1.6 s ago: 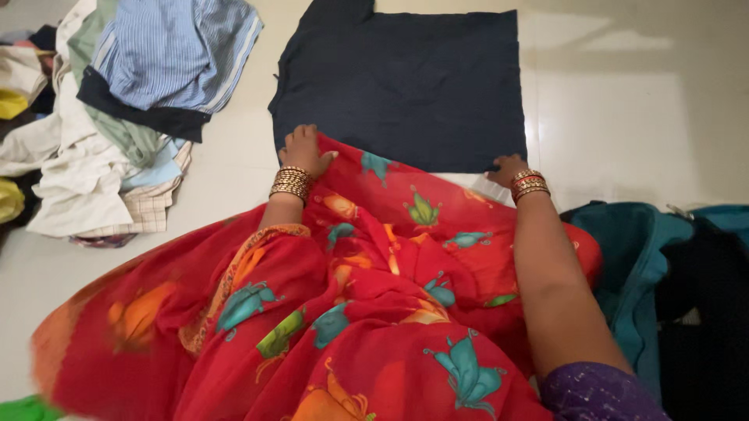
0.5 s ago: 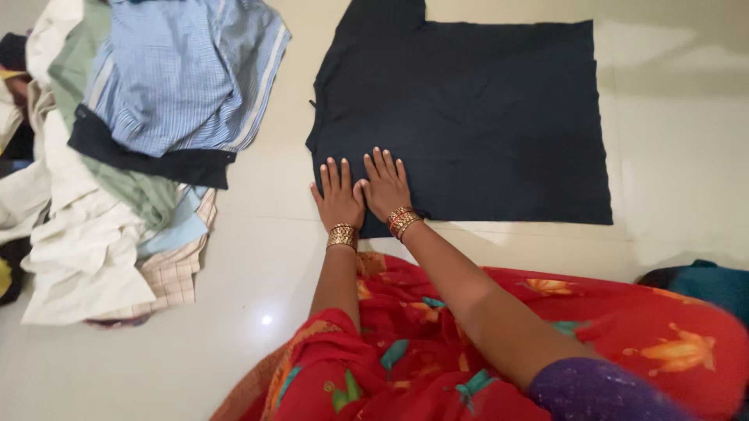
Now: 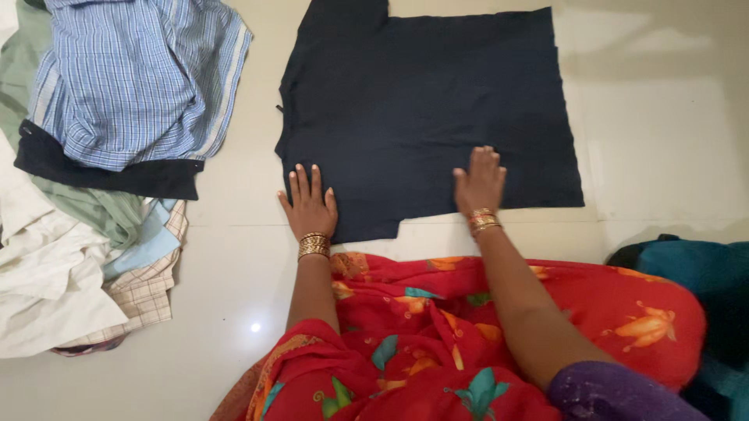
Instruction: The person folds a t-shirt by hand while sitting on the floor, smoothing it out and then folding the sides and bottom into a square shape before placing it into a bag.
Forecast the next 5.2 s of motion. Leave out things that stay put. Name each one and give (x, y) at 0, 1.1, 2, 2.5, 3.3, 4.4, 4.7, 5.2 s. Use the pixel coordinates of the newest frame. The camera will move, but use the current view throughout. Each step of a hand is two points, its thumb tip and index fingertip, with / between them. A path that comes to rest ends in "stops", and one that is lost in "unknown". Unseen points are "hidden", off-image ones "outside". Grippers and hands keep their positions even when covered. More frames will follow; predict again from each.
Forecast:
left hand: (329, 191)/(314, 166) (362, 191)/(337, 168) (352, 152)/(330, 132) (351, 152)/(328, 131) (406, 142)/(392, 113) (469, 58)/(461, 24) (387, 54)/(375, 32) (393, 48)/(386, 18)
right hand: (458, 169)/(479, 147) (517, 165)/(543, 144) (405, 153)/(413, 123) (537, 127)/(560, 105) (471, 132)/(486, 101) (457, 142)/(467, 111) (461, 141)/(469, 112) (468, 136)/(474, 108)

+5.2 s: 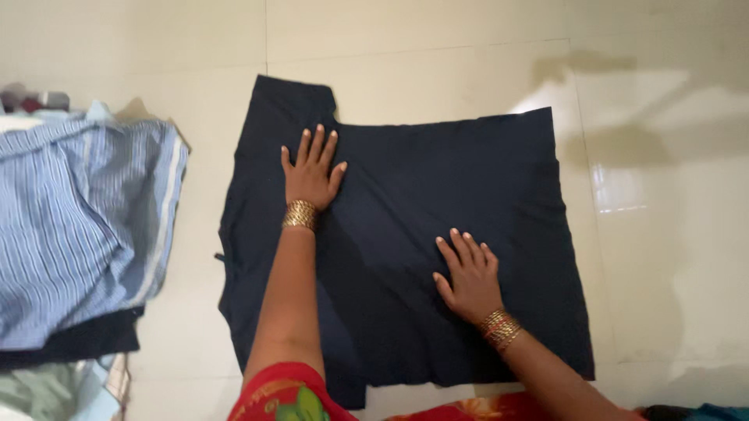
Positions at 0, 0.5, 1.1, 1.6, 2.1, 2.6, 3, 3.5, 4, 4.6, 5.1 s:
navy blue t-shirt: (394, 243) (394, 243) (394, 243) (394, 243) (394, 243) (394, 243) (394, 243) (403, 234) (401, 239) (406, 238) (397, 264)
left hand: (344, 166)/(333, 134) (349, 161)/(330, 128) (348, 163)/(330, 131) (326, 227)/(293, 203) (320, 238)/(287, 214) (323, 312)/(279, 291) (254, 340)/(225, 334) (279, 381)/(259, 390) (273, 382)/(264, 387) (275, 385)/(264, 381) (237, 415)/(223, 399)
right hand: (436, 273)/(441, 238) (464, 139)/(480, 106) (514, 131)/(536, 103) (442, 197)/(462, 165) (498, 208)/(523, 181) (506, 276)/(535, 252) (588, 303)/(608, 289) (568, 327)/(591, 324) (574, 338)/(585, 332) (588, 332)/(584, 328) (586, 324)/(581, 316)

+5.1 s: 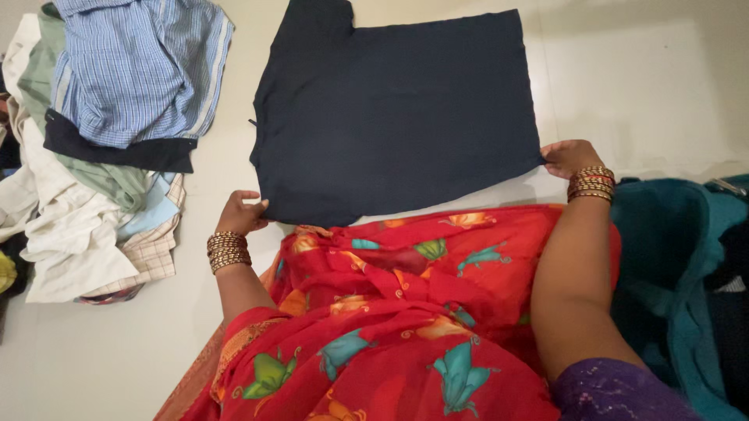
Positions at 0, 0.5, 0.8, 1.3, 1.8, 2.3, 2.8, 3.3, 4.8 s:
navy blue t-shirt: (396, 117) (392, 96) (390, 100) (390, 98) (397, 111) (397, 120) (402, 123) (400, 120) (396, 108)
left hand: (266, 204)/(255, 197) (258, 127)/(247, 121) (252, 158)/(242, 159) (267, 179)/(257, 183) (264, 190)/(259, 197) (256, 180)/(246, 183) (276, 144)/(270, 135) (282, 145)/(268, 148) (269, 124)/(261, 119)
right hand: (546, 157)/(543, 154) (532, 118)/(542, 110) (561, 123)/(562, 119) (529, 143)/(533, 148) (538, 174)/(538, 183) (531, 142)/(541, 125) (528, 139)/(528, 132) (519, 136)/(524, 124) (525, 119)/(524, 114)

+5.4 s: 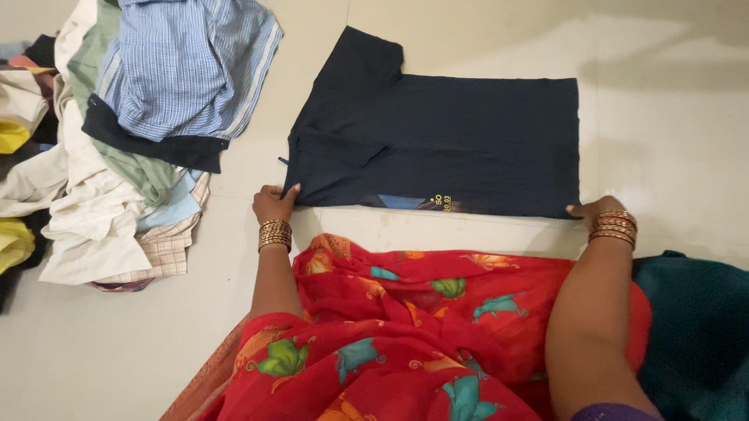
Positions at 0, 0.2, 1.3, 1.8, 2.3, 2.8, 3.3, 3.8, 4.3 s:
navy blue t-shirt: (433, 143) (428, 142) (435, 158) (425, 152) stops
left hand: (298, 190)/(280, 195) (294, 188)/(282, 199) (293, 203)/(283, 206) (329, 183)/(329, 172) (333, 194)/(311, 167) (328, 184)/(305, 166) (312, 156)/(302, 155) (296, 176)/(291, 172) (344, 174)/(332, 159)
right hand: (568, 208)/(595, 218) (553, 203)/(563, 217) (568, 224)/(573, 238) (501, 178)/(523, 162) (491, 187)/(515, 167) (419, 192)/(414, 178) (365, 173)/(360, 172) (363, 202)/(357, 195) (371, 202)/(363, 184)

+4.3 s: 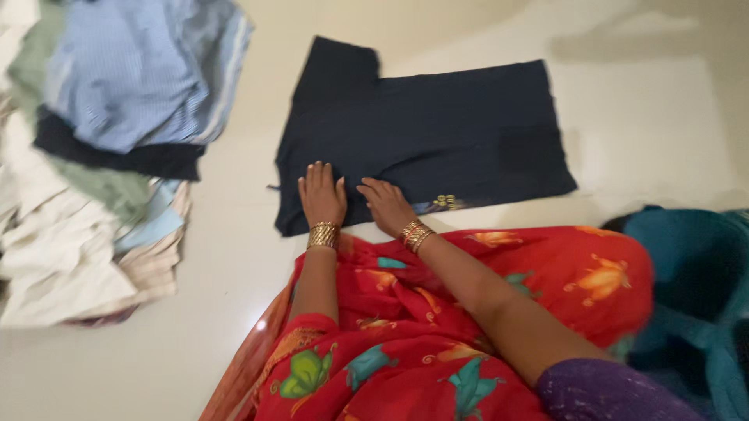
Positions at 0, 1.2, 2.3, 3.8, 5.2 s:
left hand: (341, 179)/(327, 165) (346, 187)/(326, 165) (347, 188)/(327, 166) (336, 199)/(319, 176) (305, 81)/(297, 76)
right hand: (371, 205)/(362, 187) (510, 157)/(534, 137) (414, 188)/(426, 158) (523, 122)/(537, 110) (520, 78)/(521, 77)

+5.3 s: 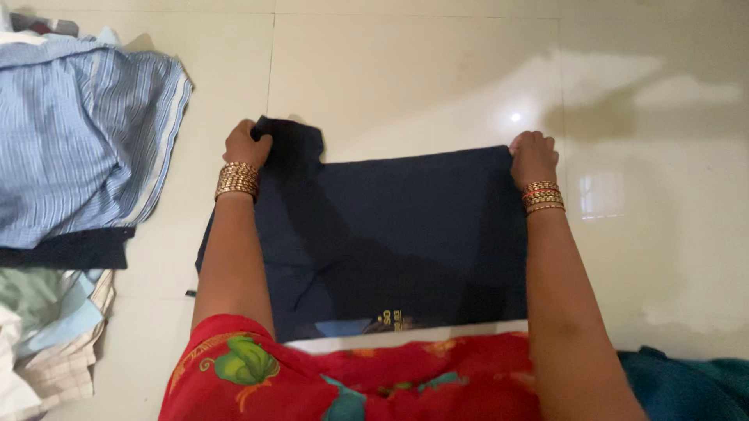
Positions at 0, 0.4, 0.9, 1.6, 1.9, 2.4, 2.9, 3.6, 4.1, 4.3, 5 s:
navy blue t-shirt: (369, 242) (365, 278) (372, 310) (367, 313) (372, 312) (366, 328) (373, 314) (359, 315) (360, 312) (359, 314) (350, 336)
left hand: (267, 138)/(259, 131) (213, 185)/(220, 172) (248, 302)/(257, 291) (253, 332)/(261, 316) (255, 319)/(260, 307) (255, 324)/(263, 314) (241, 254)/(228, 248) (244, 282)/(233, 271) (242, 290)/(234, 279) (237, 291)/(234, 283) (232, 305)/(226, 297)
right hand: (517, 151)/(515, 151) (543, 182)/(534, 181) (542, 262)/(533, 256) (537, 264)/(534, 248) (495, 268)/(506, 244) (316, 296)/(308, 269) (330, 255)/(339, 240) (329, 265)/(329, 252) (328, 264)/(331, 253) (330, 264)/(331, 253) (322, 298)/(320, 298)

